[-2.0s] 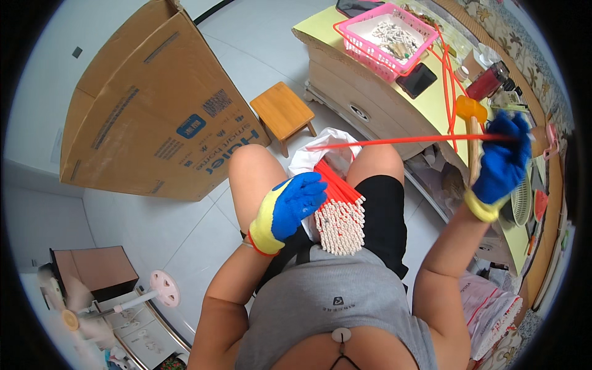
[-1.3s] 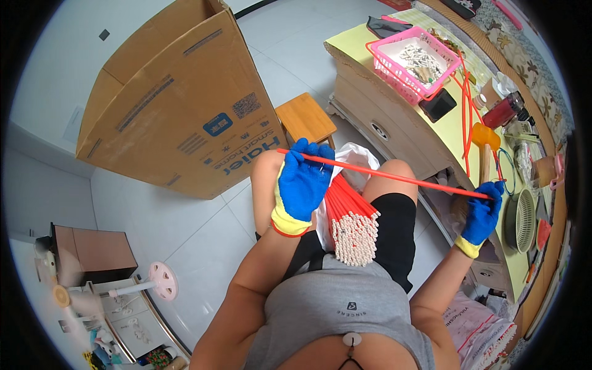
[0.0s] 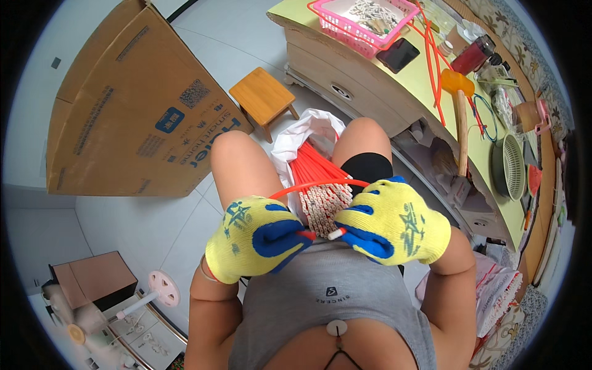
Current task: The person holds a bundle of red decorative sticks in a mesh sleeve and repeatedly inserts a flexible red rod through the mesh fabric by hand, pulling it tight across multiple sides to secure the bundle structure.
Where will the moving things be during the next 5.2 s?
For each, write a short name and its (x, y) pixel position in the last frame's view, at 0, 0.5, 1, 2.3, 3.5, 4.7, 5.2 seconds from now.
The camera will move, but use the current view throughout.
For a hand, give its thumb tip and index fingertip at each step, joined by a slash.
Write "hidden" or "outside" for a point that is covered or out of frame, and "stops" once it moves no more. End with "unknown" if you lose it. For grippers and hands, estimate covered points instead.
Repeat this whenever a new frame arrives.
red plastic tube with white connector: (322, 182) (319, 180) (317, 174) (67, 49) hidden hidden hidden
red plastic tube with white connector: hidden hidden hidden hidden (352, 144) (317, 169) (314, 173)
left hand: (302, 242)/(297, 230) (312, 231)/(300, 228) (312, 230)/(309, 222) (54, 82)/(50, 64) (226, 139)/(239, 115) (305, 231)/(311, 221) (297, 221)/(313, 201)
right hand: (352, 239)/(342, 224) (343, 233)/(338, 217) (339, 223)/(338, 215) (346, 176)/(334, 166) (466, 144)/(471, 132) (340, 229)/(331, 209) (337, 209)/(336, 195)

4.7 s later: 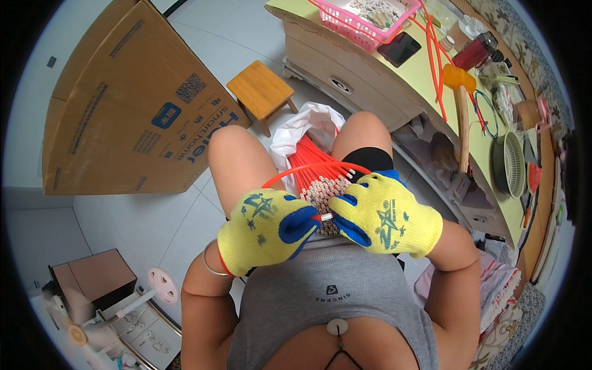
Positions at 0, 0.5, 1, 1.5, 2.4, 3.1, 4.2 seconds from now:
red plastic tube with white connector: (318, 165) (315, 169) (284, 148) (60, 57) hidden hidden hidden
red plastic tube with white connector: hidden hidden hidden hidden (393, 124) (330, 183) (321, 157)
left hand: (306, 229)/(313, 218) (298, 218)/(314, 197) (286, 207)/(300, 190) unknown
right hand: (342, 227)/(333, 206) (339, 206)/(338, 192) (343, 196)/(325, 171) (351, 167)/(341, 156) (523, 127)/(520, 105) (501, 159)/(485, 176) (346, 218)/(334, 205)

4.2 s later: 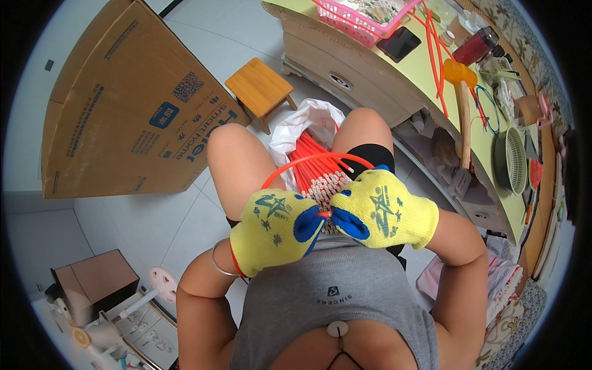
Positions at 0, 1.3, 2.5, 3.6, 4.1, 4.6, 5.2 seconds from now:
red plastic tube with white connector: hidden hidden (361, 129) (360, 111) (367, 120) (339, 183) (312, 153)
right hand: (346, 217)/(334, 204) (351, 171)/(335, 156) (489, 141)/(497, 120) (470, 122)/(466, 97) (480, 122)/(478, 102) (485, 194)/(464, 197) (335, 223)/(331, 206)

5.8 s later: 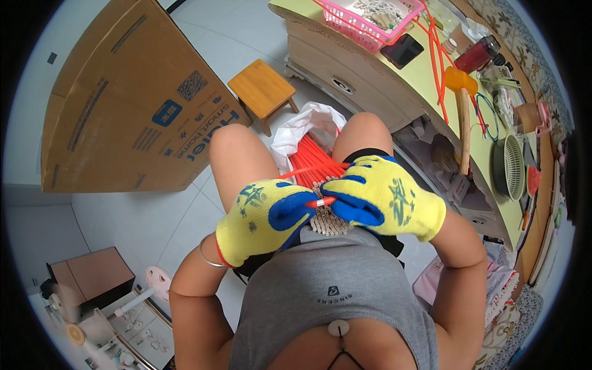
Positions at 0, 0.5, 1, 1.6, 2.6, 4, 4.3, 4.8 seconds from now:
red plastic tube with white connector: hidden hidden hidden (392, 131) (324, 162) (53, 68) hidden hidden
red plastic tube with white connector: hidden hidden hidden hidden hidden hidden (326, 135) (388, 136)
right hand: (341, 216)/(328, 194) (333, 209)/(324, 190) (351, 176)/(335, 168) (517, 138)/(517, 123) (353, 222)/(344, 211) (342, 177)/(323, 165) (346, 148)/(340, 130) (502, 145)/(505, 126)

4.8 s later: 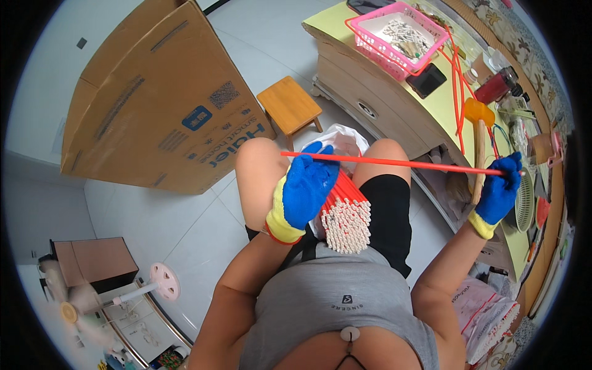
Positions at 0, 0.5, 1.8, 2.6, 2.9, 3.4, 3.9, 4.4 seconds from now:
red plastic tube with white connector: (405, 164) (360, 198) (336, 172) hidden hidden hidden hidden hidden
red plastic tube with white connector: hidden hidden hidden hidden hidden (413, 147) (379, 157) (364, 210)
left hand: (296, 156)/(315, 144) (222, 171)/(239, 191) (310, 238)/(328, 222) (278, 163)/(281, 150) (311, 184)/(313, 175) (309, 203)/(319, 189) (263, 151)/(281, 127) (286, 250)/(291, 238)
right hand: (512, 176)/(516, 157) (495, 165)/(490, 171) (359, 229)/(346, 206) (350, 204)/(336, 195) (339, 207)/(321, 196) (496, 133)/(489, 108) (488, 163)/(492, 152) (458, 223)/(446, 221)

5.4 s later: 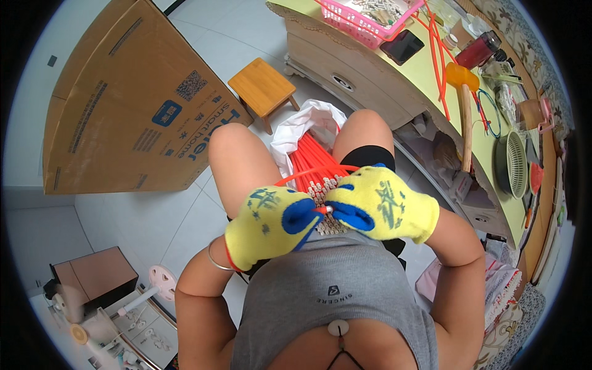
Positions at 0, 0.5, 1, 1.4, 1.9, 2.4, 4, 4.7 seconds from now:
red plastic tube with white connector: (319, 168) (289, 161) (62, 54) hidden hidden hidden hidden hidden
red plastic tube with white connector: hidden hidden hidden (412, 119) (357, 136) (344, 176) (54, 39) hidden
left hand: (304, 229)/(312, 215) (284, 221)/(295, 199) unknown
right hand: (344, 218)/(327, 195) (335, 204)/(316, 178) (329, 182)/(312, 177) (514, 97)/(506, 72) (465, 136)/(468, 129) (478, 199)/(453, 199) (335, 176)/(314, 167) (511, 139)/(516, 124)

